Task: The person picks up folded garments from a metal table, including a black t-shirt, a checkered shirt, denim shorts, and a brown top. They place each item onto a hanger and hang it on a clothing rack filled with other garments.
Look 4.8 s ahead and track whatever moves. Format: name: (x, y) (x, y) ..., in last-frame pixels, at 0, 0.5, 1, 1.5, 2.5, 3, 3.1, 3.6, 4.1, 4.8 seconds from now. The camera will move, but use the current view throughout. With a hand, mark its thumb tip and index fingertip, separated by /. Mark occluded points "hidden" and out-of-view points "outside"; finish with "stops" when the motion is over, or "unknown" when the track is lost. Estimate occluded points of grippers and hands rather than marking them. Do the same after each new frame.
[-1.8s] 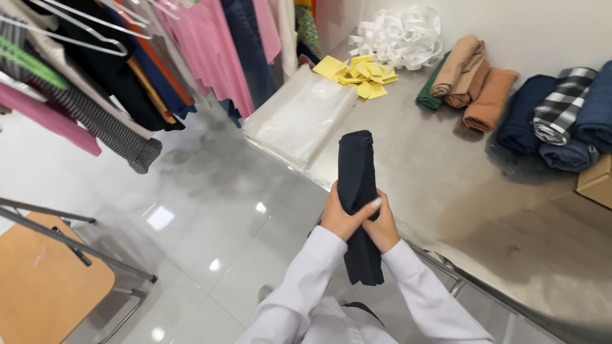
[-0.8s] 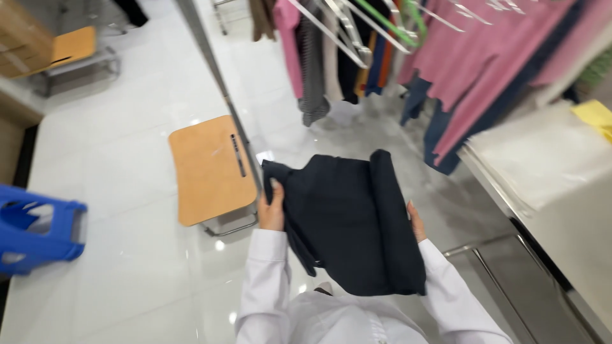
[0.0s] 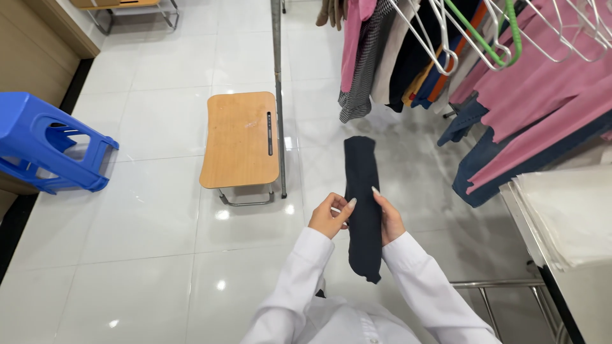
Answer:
black printed t-shirt: (363, 205) (374, 225) (382, 204) (390, 218) (408, 224) (405, 234) (401, 234) (377, 216) (384, 209) (412, 193)
left hand: (353, 203)/(347, 207) (381, 182)/(377, 189) (388, 202)/(367, 198) (397, 184)/(397, 199) (392, 192)/(403, 203) (409, 212)/(398, 213) (414, 200)/(405, 216) (391, 198)/(392, 195) (341, 154)/(342, 156) (363, 121)/(364, 127)
right hand: (374, 193)/(361, 190) (387, 192)/(397, 194) (389, 198)/(387, 196) (427, 202)/(416, 189) (446, 201)/(441, 201) (437, 205)/(437, 204) (420, 202)/(423, 203) (402, 215)/(402, 204) (462, 215)/(462, 213) (501, 201)/(502, 194)

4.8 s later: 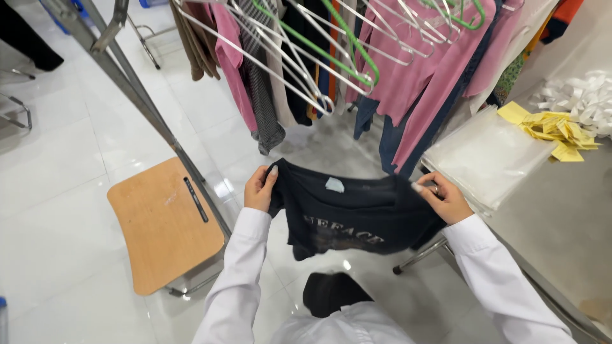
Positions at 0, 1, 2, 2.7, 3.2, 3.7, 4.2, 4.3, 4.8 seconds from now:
black printed t-shirt: (349, 215) (343, 149) (365, 171) (404, 132) (398, 119) (394, 109) (401, 132) (398, 141) (356, 229)
green plastic hanger: hidden outside outside outside outside outside (502, 2) (542, 17) (495, 176)
left hand: (276, 168)/(279, 172) (277, 113)/(284, 124) (322, 142)/(320, 136) (359, 103)/(352, 104) (375, 84)/(371, 88) (370, 83)/(367, 92) (364, 104)/(358, 111) (367, 113)/(361, 118) (391, 207)/(387, 205)
right hand: (419, 187)/(417, 180) (405, 84)/(406, 81) (451, 89)/(458, 81) (475, 31)/(481, 20) (429, 30)/(433, 26) (448, 17)/(450, 20) (499, 76)/(486, 81) (500, 96)/(500, 98) (510, 205)/(490, 200)

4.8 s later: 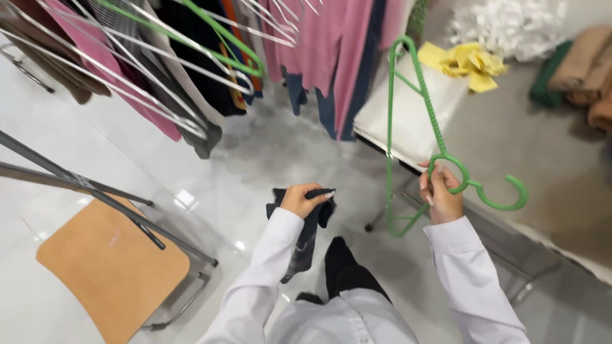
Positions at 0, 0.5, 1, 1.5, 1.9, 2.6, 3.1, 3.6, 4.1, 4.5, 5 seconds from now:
black printed t-shirt: (303, 229) (326, 274) (329, 225) (347, 226) (350, 249) (358, 224) (359, 223) (359, 247) (348, 248) (361, 236) (333, 231)
green plastic hanger: (416, 143) (435, 159) (376, 198) (386, 190) (387, 198) (384, 193) (389, 184) (388, 194) (387, 200) (375, 206) (337, 180)
left hand: (331, 195)/(328, 194) (345, 233)/(341, 228) (336, 187)/(335, 195) (301, 186)/(302, 180) (311, 219)/(312, 206) (302, 211)/(308, 198) (299, 184)/(295, 183) (294, 210)/(289, 214) (297, 194)/(293, 164) (309, 212)/(304, 205) (275, 191)/(273, 181)
right hand: (439, 164)/(421, 163) (443, 182)/(422, 203) (391, 207)/(378, 222) (403, 193)/(416, 208) (411, 195)/(429, 207) (410, 191)/(428, 201) (412, 194)/(426, 209) (406, 197)/(426, 207) (393, 194)/(417, 208) (382, 189)/(408, 209) (417, 190)/(414, 179)

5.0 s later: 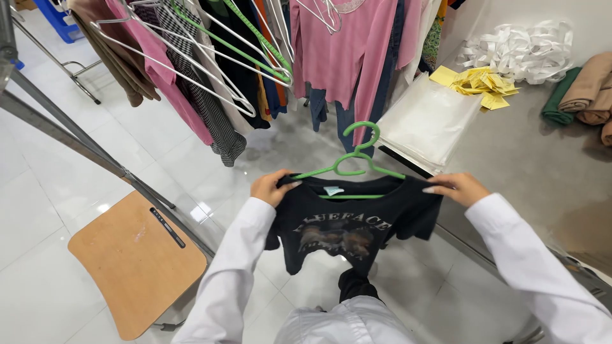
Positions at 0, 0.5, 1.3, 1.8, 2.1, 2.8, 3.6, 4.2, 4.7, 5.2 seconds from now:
black printed t-shirt: (346, 226) (342, 229) (358, 136) (361, 93) (363, 102) (369, 87) (336, 41) (335, 54) (329, 50) (329, 50)
green plastic hanger: (352, 174) (352, 179) (364, 60) (341, 3) (344, 10) outside outside outside outside outside
left hand: (295, 184)/(293, 175) (293, 186)/(293, 177) (345, 97)/(344, 97) (359, 37)/(359, 39) (343, 28)/(347, 31) (346, 26)/(350, 38) (353, 30)/(354, 40) (360, 32)/(344, 30) (359, 35)/(352, 35) (351, 50)/(352, 45)
right hand: (426, 191)/(424, 182) (395, 201)/(397, 196) (385, 94)/(385, 101) (366, 37)/(366, 43) (368, 40)/(368, 45) (375, 29)/(373, 33) outside outside (344, 18)/(342, 6) outside

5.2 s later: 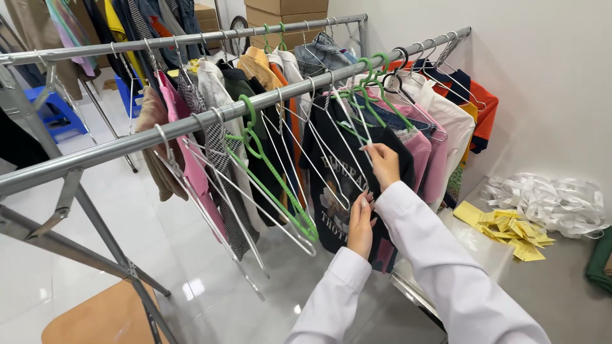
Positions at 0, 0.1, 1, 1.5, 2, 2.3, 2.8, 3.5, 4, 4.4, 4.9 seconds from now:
white wire hanger: (352, 117) (364, 117) outside outside outside outside outside outside outside outside outside
left hand: (364, 201)/(367, 192) (359, 203)/(367, 196) (519, 296)/(532, 302) outside outside outside outside outside outside outside outside
right hand: (369, 142)/(364, 143) (380, 156)/(376, 158) outside outside outside outside outside outside outside outside outside

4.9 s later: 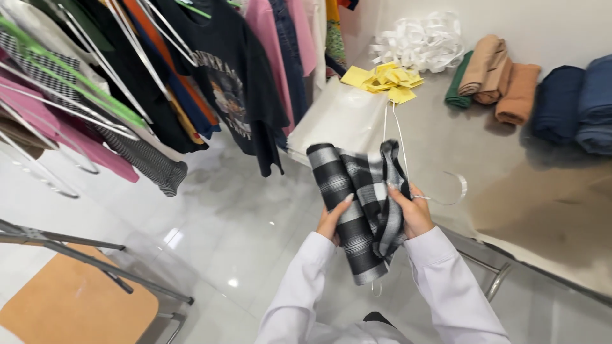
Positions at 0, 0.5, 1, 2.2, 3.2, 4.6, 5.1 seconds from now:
white wire hanger: (402, 186) (407, 200) (431, 202) (336, 208) (318, 206) (310, 203) (311, 214)
black and white checkered shirt: (361, 205) (316, 241) (308, 241) (294, 240) (284, 221) (272, 211) (267, 225)
left hand: (354, 197)/(344, 193) (265, 219)/(271, 219) (230, 220)/(237, 219) (309, 213)/(313, 212) (311, 204)/(305, 205) (285, 200)/(291, 195) (283, 206)/(293, 204)
right hand: (385, 183)/(389, 180) (391, 191)/(398, 190) (418, 194)/(421, 192) (309, 223)/(332, 229) (304, 230)/(316, 227) (301, 221)/(322, 226) (294, 217)/(316, 223)

